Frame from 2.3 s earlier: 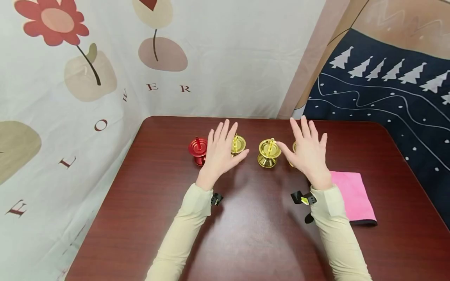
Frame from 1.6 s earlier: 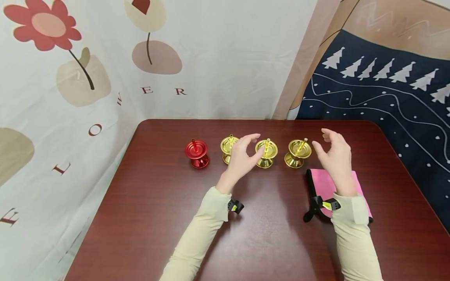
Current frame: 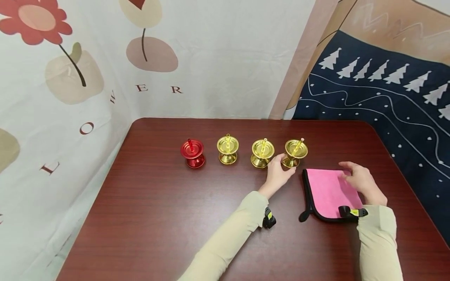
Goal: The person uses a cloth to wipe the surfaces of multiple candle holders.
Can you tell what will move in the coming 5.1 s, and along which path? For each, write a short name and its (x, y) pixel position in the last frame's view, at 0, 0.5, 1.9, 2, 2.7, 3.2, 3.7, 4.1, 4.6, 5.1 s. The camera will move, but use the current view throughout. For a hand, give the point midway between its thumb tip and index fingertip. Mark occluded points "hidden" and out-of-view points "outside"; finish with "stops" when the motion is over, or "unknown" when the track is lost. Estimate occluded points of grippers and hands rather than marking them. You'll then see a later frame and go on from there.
gold candle holder: (295, 153) (293, 151) (296, 153) (298, 154) (303, 159) (296, 156) (285, 153) (285, 157) (267, 152) (263, 150)
pink cloth with black trim: (333, 193) (333, 193) (331, 191) (332, 191) (333, 190) (341, 180) (330, 179) (314, 178) (286, 185) (275, 181)
left hand: (285, 161) (287, 156) (290, 159) (291, 160) (296, 165) (289, 161) (275, 159) (275, 163) (261, 157) (255, 153)
right hand: (335, 170) (335, 174) (334, 177) (334, 177) (348, 177) (349, 160) (333, 158) (316, 146) (293, 144) (276, 143)

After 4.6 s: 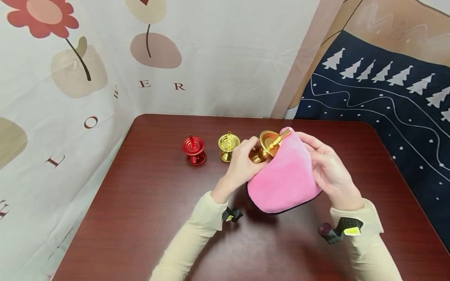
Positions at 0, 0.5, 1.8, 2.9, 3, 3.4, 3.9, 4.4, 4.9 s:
gold candle holder: (268, 146) (262, 146) (257, 148) (258, 148) (257, 149) (257, 147) stops
pink cloth with black trim: (286, 177) (273, 177) (260, 175) (265, 174) (270, 170) (262, 172) (262, 170) (264, 168) (267, 168)
left hand: (262, 154) (256, 151) (247, 152) (247, 154) (245, 154) (246, 152) (244, 151) (246, 152) (248, 152)
right hand: (294, 142) (277, 141) (269, 146) (279, 140) (284, 138) (271, 142) (269, 139) (277, 135) (280, 134)

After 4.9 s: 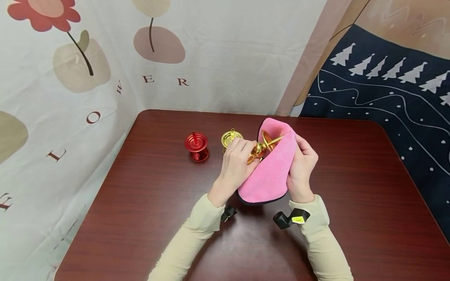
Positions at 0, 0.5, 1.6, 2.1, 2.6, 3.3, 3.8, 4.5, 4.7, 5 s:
gold candle holder: (263, 146) (265, 146) (259, 142) (258, 143) (259, 147) (259, 150) (255, 142) stops
pink cloth with black trim: (271, 168) (273, 166) (272, 166) (278, 174) (276, 172) (285, 177) (277, 162) (285, 147) (281, 154) (275, 160)
left hand: (252, 151) (253, 152) (247, 147) (246, 147) (250, 151) (250, 153) (245, 146) stops
right hand: (285, 133) (291, 132) (277, 143) (289, 143) (278, 149) (295, 141) (281, 147) (278, 142) (275, 147) (274, 151)

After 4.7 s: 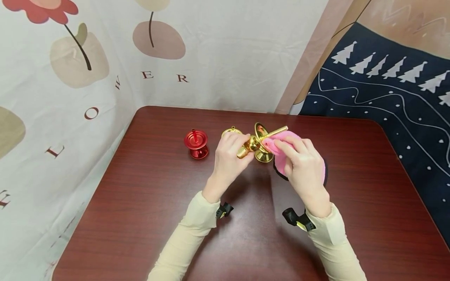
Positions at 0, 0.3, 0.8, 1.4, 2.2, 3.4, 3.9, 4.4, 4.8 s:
gold candle holder: (256, 143) (256, 143) (259, 150) (264, 156) (256, 142) (256, 140) (257, 135) (252, 133) (257, 135)
pink cloth with black trim: (283, 152) (277, 158) (283, 139) (278, 129) (280, 159) (285, 165) (282, 160) (305, 156) (283, 172)
left hand: (245, 144) (245, 143) (253, 153) (256, 162) (247, 145) (247, 143) (250, 140) (245, 138) (250, 140)
right hand: (277, 145) (276, 149) (285, 142) (280, 138) (279, 146) (288, 143) (284, 137) (316, 134) (289, 152)

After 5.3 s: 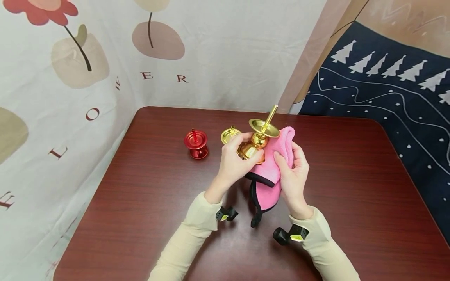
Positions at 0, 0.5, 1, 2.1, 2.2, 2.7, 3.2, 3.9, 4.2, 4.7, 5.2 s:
gold candle holder: (259, 139) (264, 137) (270, 132) (266, 125) (260, 126) (261, 129) (261, 130) (260, 128) (265, 124) (261, 131) (259, 127)
pink cloth with black trim: (271, 168) (267, 168) (267, 164) (265, 154) (263, 154) (260, 172) (262, 171) (266, 163) (265, 161) (273, 165) (266, 171)
left hand: (253, 145) (254, 148) (248, 144) (241, 141) (239, 141) (238, 139) (237, 140) (243, 142) (246, 148) (246, 147) (243, 145)
right hand: (274, 145) (277, 145) (279, 146) (253, 147) (251, 152) (262, 150) (265, 139) (263, 139) (259, 136) (272, 138) (260, 150)

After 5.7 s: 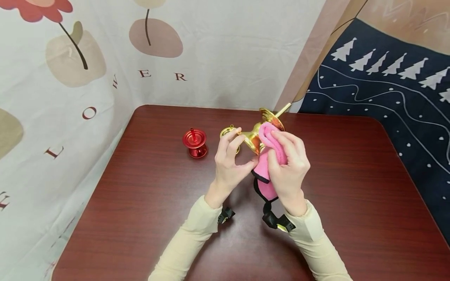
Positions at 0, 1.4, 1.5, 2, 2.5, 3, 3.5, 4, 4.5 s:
gold candle holder: (261, 129) (255, 124) (253, 124) (251, 125) (247, 129) (240, 135) (240, 134) (244, 133) (260, 128)
pink cloth with black trim: (267, 162) (256, 170) (256, 169) (259, 171) (261, 173) (261, 176) (266, 178) (284, 183) (305, 187)
left hand: (245, 146) (236, 140) (236, 140) (234, 139) (234, 140) (234, 142) (237, 139) (241, 140) (257, 134)
right hand: (268, 139) (257, 139) (256, 141) (256, 146) (255, 149) (252, 153) (259, 155) (284, 159) (311, 162)

